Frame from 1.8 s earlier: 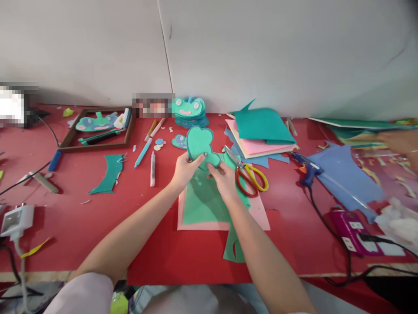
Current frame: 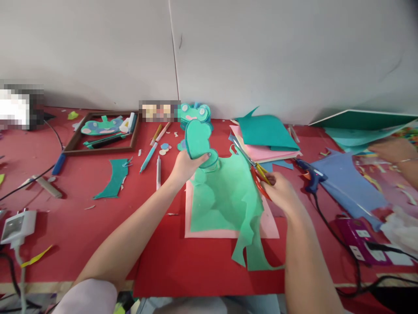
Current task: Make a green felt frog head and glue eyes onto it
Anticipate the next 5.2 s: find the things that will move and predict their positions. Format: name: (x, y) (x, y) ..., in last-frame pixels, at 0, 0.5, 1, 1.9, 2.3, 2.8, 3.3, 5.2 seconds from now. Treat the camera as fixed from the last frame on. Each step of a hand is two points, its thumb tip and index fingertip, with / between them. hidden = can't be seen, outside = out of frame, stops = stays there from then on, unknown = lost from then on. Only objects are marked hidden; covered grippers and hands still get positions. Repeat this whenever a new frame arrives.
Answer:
scissors with red and yellow handles: (256, 168) (248, 174) (252, 170) (254, 167) (261, 167) (260, 165) (252, 168) (237, 178)
ragged light green felt offcut: (251, 209) (249, 214) (247, 212) (240, 203) (249, 211) (251, 214) (247, 214) (248, 232)
right hand: (260, 182)/(263, 178) (251, 184)/(259, 181) (252, 182)/(259, 178) (248, 174)/(254, 176) (255, 174)/(261, 175) (251, 174)/(259, 174) (244, 179)/(254, 174) (232, 182)/(228, 186)

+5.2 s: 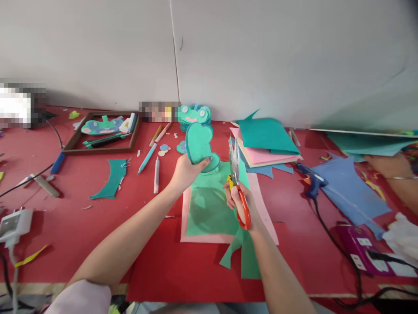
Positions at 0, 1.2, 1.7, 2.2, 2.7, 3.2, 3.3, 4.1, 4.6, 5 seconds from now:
green felt frog head cutout: (201, 146) (221, 162) (223, 162) (192, 136) (193, 138) (194, 139) (195, 139) (195, 140) (200, 144) (200, 145)
scissors with red and yellow handles: (235, 182) (251, 176) (252, 175) (234, 182) stops
right hand: (229, 186)/(225, 190) (230, 183)/(236, 179) (232, 181)/(238, 178) (228, 186)/(225, 189) (224, 189)/(225, 194) (222, 190)/(225, 194) (222, 190)/(225, 194) (223, 190)/(228, 195) (226, 187)/(228, 195) (226, 187)/(230, 196)

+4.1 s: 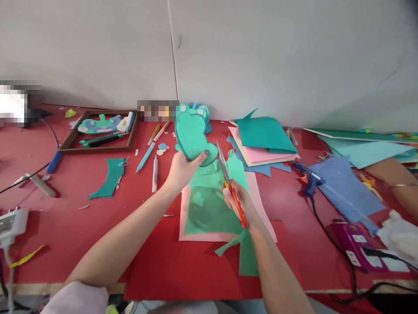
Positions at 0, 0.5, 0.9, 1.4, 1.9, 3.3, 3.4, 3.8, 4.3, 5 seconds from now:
green felt frog head cutout: (193, 139) (198, 143) (198, 143) (198, 143) (199, 141) (198, 140) (198, 141) (200, 143) (199, 143) (202, 145)
scissors with red and yellow handles: (228, 181) (228, 180) (228, 180) (229, 181) (228, 182) (285, 163) (282, 164) (251, 173) (249, 174) (233, 176)
ragged light green felt offcut: (244, 237) (244, 237) (244, 237) (244, 237) (244, 237) (244, 237) (244, 237) (244, 237) (242, 219) (242, 223)
left hand: (207, 153)/(206, 151) (210, 156)/(208, 157) (211, 157)/(209, 156) (210, 156)/(209, 153) (208, 156)/(207, 153) (206, 156)/(206, 152) (206, 156)/(207, 152) (207, 158)/(207, 155) (207, 158)/(207, 155) (209, 161)/(209, 159)
right hand: (221, 188)/(226, 194) (224, 186)/(226, 194) (224, 185)/(228, 194) (225, 185)/(230, 195) (223, 187)/(230, 195) (275, 166)/(278, 179) (268, 170)/(279, 180) (246, 177)/(251, 182) (241, 181)/(245, 183) (237, 182)/(243, 176)

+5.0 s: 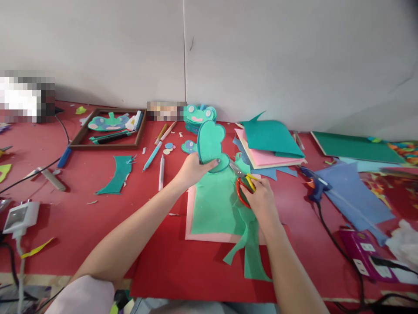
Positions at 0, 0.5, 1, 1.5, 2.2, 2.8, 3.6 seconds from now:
green felt frog head cutout: (212, 146) (211, 160) (217, 180) (217, 181) (216, 181) (216, 181) (217, 184)
scissors with red and yellow handles: (240, 178) (246, 176) (246, 176) (246, 176) (243, 175) (251, 173) (251, 173)
left hand: (218, 161)/(217, 160) (222, 172)/(221, 171) (206, 177)/(205, 175) (204, 181)/(205, 171) (204, 181)/(205, 171) (203, 180)/(203, 175) (206, 182)/(206, 172)
right hand: (244, 184)/(250, 178) (227, 176)/(228, 178) (234, 178)/(235, 178) (239, 177)/(239, 173) (241, 180)/(248, 170) (237, 177)/(233, 183) (231, 182)/(235, 186)

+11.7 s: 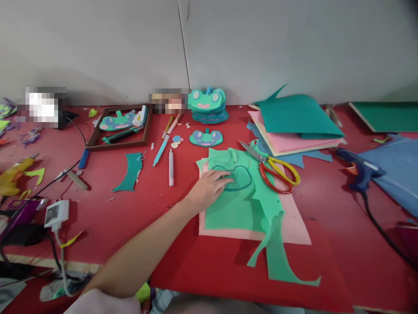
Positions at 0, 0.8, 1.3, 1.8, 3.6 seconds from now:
blue hot glue gun: (361, 168) (361, 168) (361, 168) (361, 168) (284, 155)

